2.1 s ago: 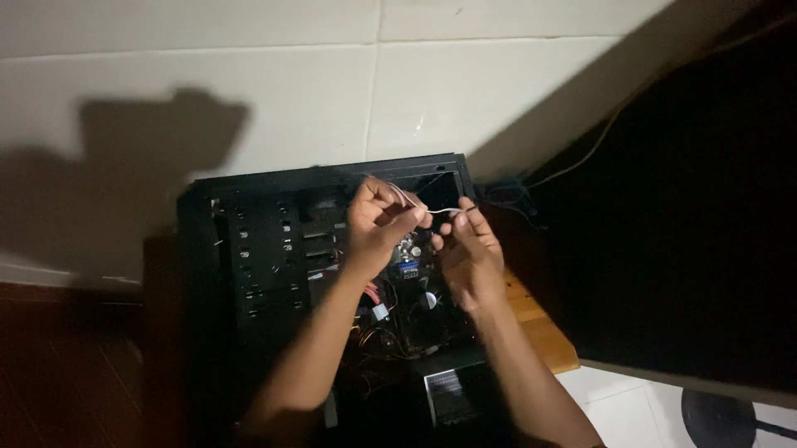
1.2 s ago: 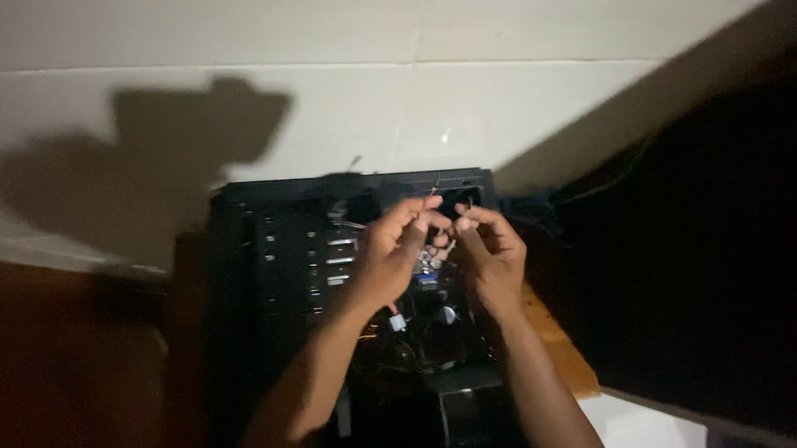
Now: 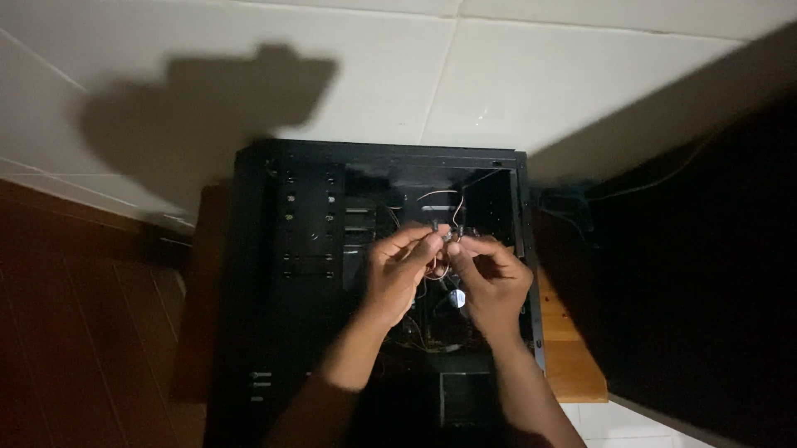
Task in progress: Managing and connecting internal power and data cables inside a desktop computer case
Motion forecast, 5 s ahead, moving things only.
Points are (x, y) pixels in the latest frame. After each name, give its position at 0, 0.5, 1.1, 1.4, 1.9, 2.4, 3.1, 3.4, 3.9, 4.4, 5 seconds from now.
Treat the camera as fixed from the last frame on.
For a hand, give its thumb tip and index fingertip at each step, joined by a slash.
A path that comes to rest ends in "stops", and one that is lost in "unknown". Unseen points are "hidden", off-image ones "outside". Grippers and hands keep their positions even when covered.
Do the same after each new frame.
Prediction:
thin red and white wire: (435, 193) (435, 193) (435, 193) (435, 193) (435, 193) (435, 193) (435, 193) (435, 193) (435, 193) (435, 193) (416, 189)
thin white wire with black connector: (435, 244) (440, 246) (438, 244) (438, 246) (426, 233) (370, 238) (396, 258) (426, 272) (402, 247) (353, 228) (381, 259)
thin black wire with connector: (458, 234) (456, 236) (452, 233) (450, 236) (452, 237) (459, 223) (449, 231) (444, 248) (436, 258) (419, 250) hidden
left hand: (437, 239)/(444, 228) (447, 246)/(450, 235) (443, 242)/(446, 234) (446, 244)/(449, 236) (432, 232)/(435, 225) (324, 208)/(345, 216) (425, 310)/(414, 289) (433, 255)/(430, 258) (401, 241)/(400, 223) (350, 226)/(346, 203) (367, 269)/(377, 237)
right hand: (447, 248)/(456, 238) (448, 248)/(454, 243) (442, 248)/(449, 239) (449, 248)/(454, 239) (450, 242)/(458, 236) (535, 225)/(522, 215) (481, 241)/(476, 228) (433, 289)/(445, 274) (446, 248)/(456, 245) (450, 256)/(452, 262) (482, 175)/(497, 175)

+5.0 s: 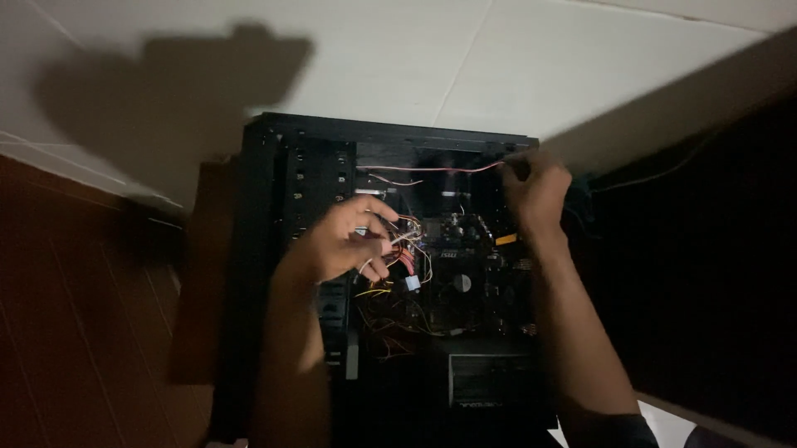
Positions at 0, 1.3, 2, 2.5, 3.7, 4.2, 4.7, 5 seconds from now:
thin red and white wire: (438, 169) (419, 195) (430, 180) stops
thin white wire with black connector: (398, 240) (419, 261) (438, 219) (449, 240) (468, 231) (446, 227) (460, 197) (451, 202)
left hand: (386, 249)/(394, 218) (412, 268)/(421, 244) (447, 221)/(441, 199) (455, 224)/(452, 215) (474, 239)/(476, 209) (436, 220)/(440, 210) (451, 216)/(445, 203) (445, 224)/(439, 214)
right hand: (496, 160)/(511, 161) (512, 195)/(503, 189) (471, 244)/(456, 236) (447, 258)/(443, 249) (488, 235)/(481, 232) (566, 243)/(566, 221) (550, 256)/(551, 243) (537, 256)/(543, 249)

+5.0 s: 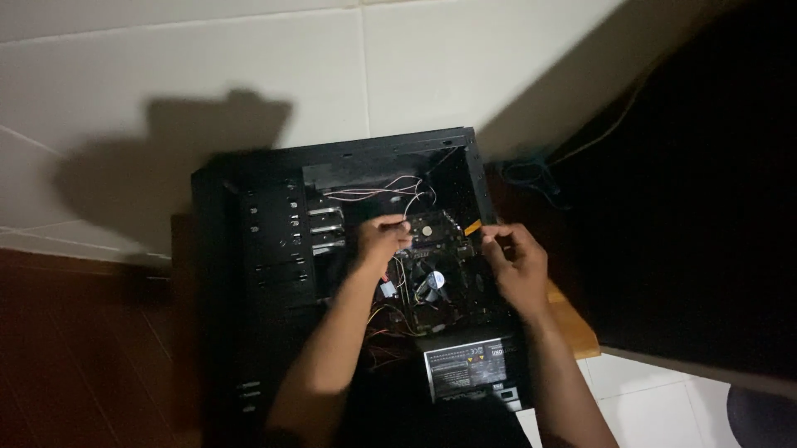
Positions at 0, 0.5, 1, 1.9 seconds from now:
thin white wire with black connector: (410, 204) (410, 195) (416, 193) (425, 193)
left hand: (408, 226)/(402, 218) (408, 203)/(403, 199) (417, 205)/(412, 201) (425, 205)/(425, 197)
right hand: (486, 240)/(491, 232) (460, 284)/(455, 267) (520, 299)/(496, 305) (528, 338)/(504, 331)

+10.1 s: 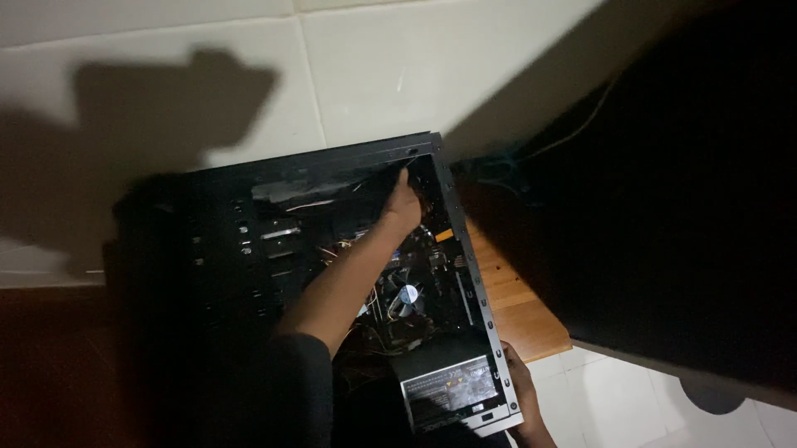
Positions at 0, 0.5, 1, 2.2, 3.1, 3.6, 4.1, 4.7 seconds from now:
left hand: (415, 206)/(413, 200) (413, 202)/(403, 206) (396, 188)/(415, 172) (361, 243)/(366, 221) (362, 250)/(372, 235) (360, 247)/(366, 233) (356, 212)/(359, 202) (379, 209)/(393, 189)
right hand: (492, 363)/(485, 348) (498, 356)/(488, 347) (498, 358)/(485, 344) (415, 337)/(423, 319) (415, 335)/(420, 322) (417, 337)/(419, 320) (419, 340)/(423, 328) (419, 340)/(425, 326)

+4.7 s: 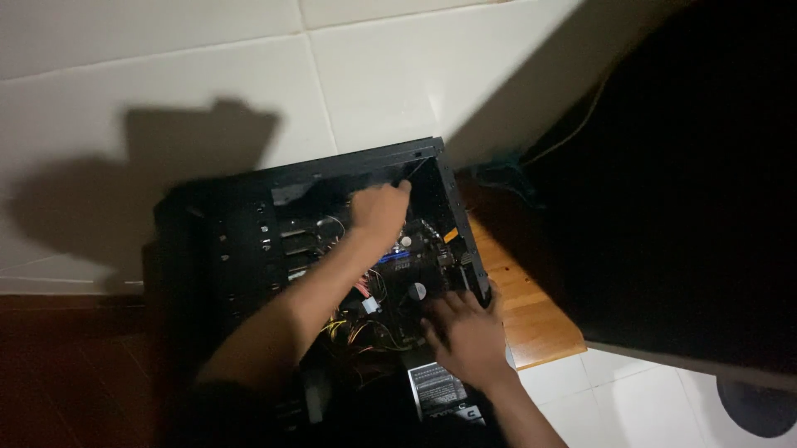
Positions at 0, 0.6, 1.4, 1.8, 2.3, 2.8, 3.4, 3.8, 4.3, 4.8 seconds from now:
left hand: (388, 205)/(401, 187) (417, 212)/(418, 204) (402, 212)/(414, 204) (404, 212)/(417, 193) (403, 215)/(415, 191) (402, 218)/(416, 186) (404, 217)/(417, 181) stops

